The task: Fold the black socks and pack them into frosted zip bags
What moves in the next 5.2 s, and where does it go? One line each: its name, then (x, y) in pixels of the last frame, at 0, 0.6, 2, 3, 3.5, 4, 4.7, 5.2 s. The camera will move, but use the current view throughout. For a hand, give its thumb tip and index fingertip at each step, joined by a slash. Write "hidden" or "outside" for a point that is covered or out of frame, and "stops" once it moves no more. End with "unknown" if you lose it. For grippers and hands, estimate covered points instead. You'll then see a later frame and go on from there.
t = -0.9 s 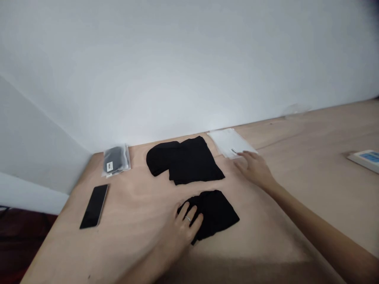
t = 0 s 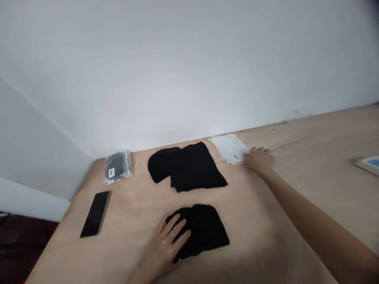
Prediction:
black sock: (200, 230) (205, 234) (199, 225) (202, 218) (193, 210) (200, 230) (196, 219) (191, 220)
frosted zip bag: (232, 148) hidden (166, 198) (168, 209) (164, 212) (171, 207) (166, 221) (166, 222)
left hand: (175, 253)/(190, 233) (190, 239)/(192, 217) (163, 217)/(160, 219) (180, 231)/(184, 234) (180, 231)/(184, 237) (174, 219)/(177, 228) (182, 227)/(191, 226) (186, 231)/(187, 209)

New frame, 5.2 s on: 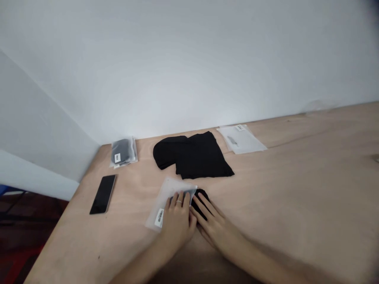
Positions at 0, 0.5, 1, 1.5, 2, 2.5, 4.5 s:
black sock: (194, 205) (185, 212) (181, 203) (175, 198) (175, 197) (183, 239) (109, 146)
frosted zip bag: (171, 204) (171, 204) (175, 203) (176, 200) (175, 199) (184, 237) (110, 148)
left hand: (189, 215)/(191, 195) (187, 205)/(196, 194) (188, 209)/(197, 195) (191, 213)/(198, 197) (189, 215)/(192, 193) (191, 197)/(194, 197) (108, 149)/(104, 148)
right hand: (202, 221)/(189, 207) (191, 224)/(184, 218) (196, 269)/(182, 226) (190, 254)/(180, 223) (205, 193)/(205, 196) (191, 193)/(194, 193) unknown

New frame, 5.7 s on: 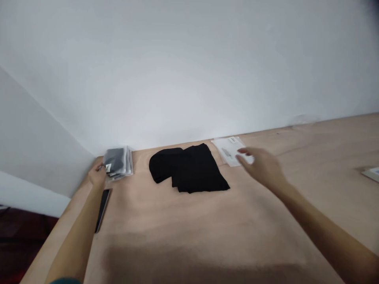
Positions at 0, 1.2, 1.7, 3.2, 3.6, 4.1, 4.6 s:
black sock: (189, 167) (189, 168) (189, 168) (207, 242) (207, 244) (207, 246) (208, 264)
left hand: (105, 162)/(101, 161) (173, 184)/(178, 181) (170, 182)/(175, 181) (162, 197)/(160, 195) (161, 201)/(156, 201) (153, 206)/(156, 202) (152, 249)/(158, 240)

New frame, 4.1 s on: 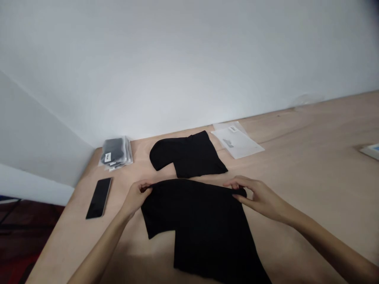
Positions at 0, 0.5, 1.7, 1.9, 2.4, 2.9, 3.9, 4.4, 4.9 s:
black sock: (204, 222) (205, 238) (201, 218) (202, 219) (202, 218) (235, 202) (210, 210) stops
left hand: (153, 191)/(156, 187) (154, 228)/(159, 220) (179, 207)/(182, 203) (185, 216)/(190, 198) (188, 232)/(196, 210) (189, 234)/(193, 209) (200, 237)/(206, 214) (196, 232)/(202, 219) (196, 234)/(201, 221)
right hand: (232, 194)/(224, 188) (243, 239)/(227, 223) (232, 205)/(232, 210) (230, 214)/(223, 203) (226, 224)/(217, 204) unknown

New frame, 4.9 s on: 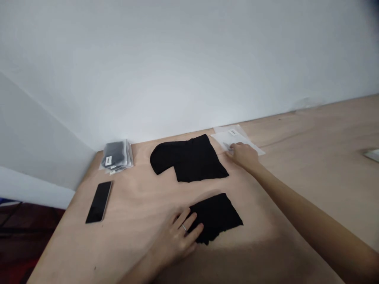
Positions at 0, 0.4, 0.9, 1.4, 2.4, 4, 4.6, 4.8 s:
black sock: (213, 218) (212, 218) (200, 224) (207, 216) (201, 204) (204, 218) (197, 217) (189, 217)
frosted zip bag: (237, 143) (218, 146) (177, 192) (168, 187) (169, 187) hidden (168, 211) (168, 211)
left hand: (197, 240)/(202, 226) (194, 238)/(197, 215) (172, 203)/(176, 202) (165, 200)/(168, 205) (173, 201)/(176, 193) unknown
right hand: (227, 152)/(231, 147) (233, 151)/(231, 152) (200, 201)/(190, 199) (213, 227)/(200, 220) (205, 203)/(196, 200) (195, 224)/(186, 216) (209, 229)/(193, 214) (207, 232)/(190, 221)

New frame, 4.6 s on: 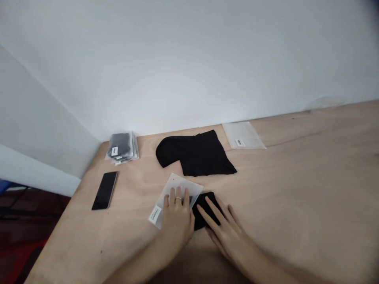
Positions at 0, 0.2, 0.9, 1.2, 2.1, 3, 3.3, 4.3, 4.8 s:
black sock: (201, 210) (193, 209) (188, 200) (180, 195) (181, 194) (177, 216) (173, 203) (119, 142) (120, 140)
frosted zip bag: (175, 202) (175, 202) (179, 198) (181, 197) (182, 198) (177, 215) (174, 200) (120, 143) (121, 142)
left hand: (188, 210)/(189, 192) (190, 205)/(193, 191) (194, 207)/(201, 191) (195, 211)/(206, 198) (177, 206)/(185, 192) (144, 192)/(149, 209) (141, 179)/(143, 194) (129, 155)/(133, 153) (137, 164)/(138, 156)
right hand: (212, 222)/(197, 206) (211, 224)/(194, 213) (201, 264)/(189, 225) (189, 243)/(185, 214) (181, 223)/(177, 224) (206, 204)/(204, 212) (212, 190)/(210, 194) (229, 170)/(224, 170) (244, 144)/(250, 138)

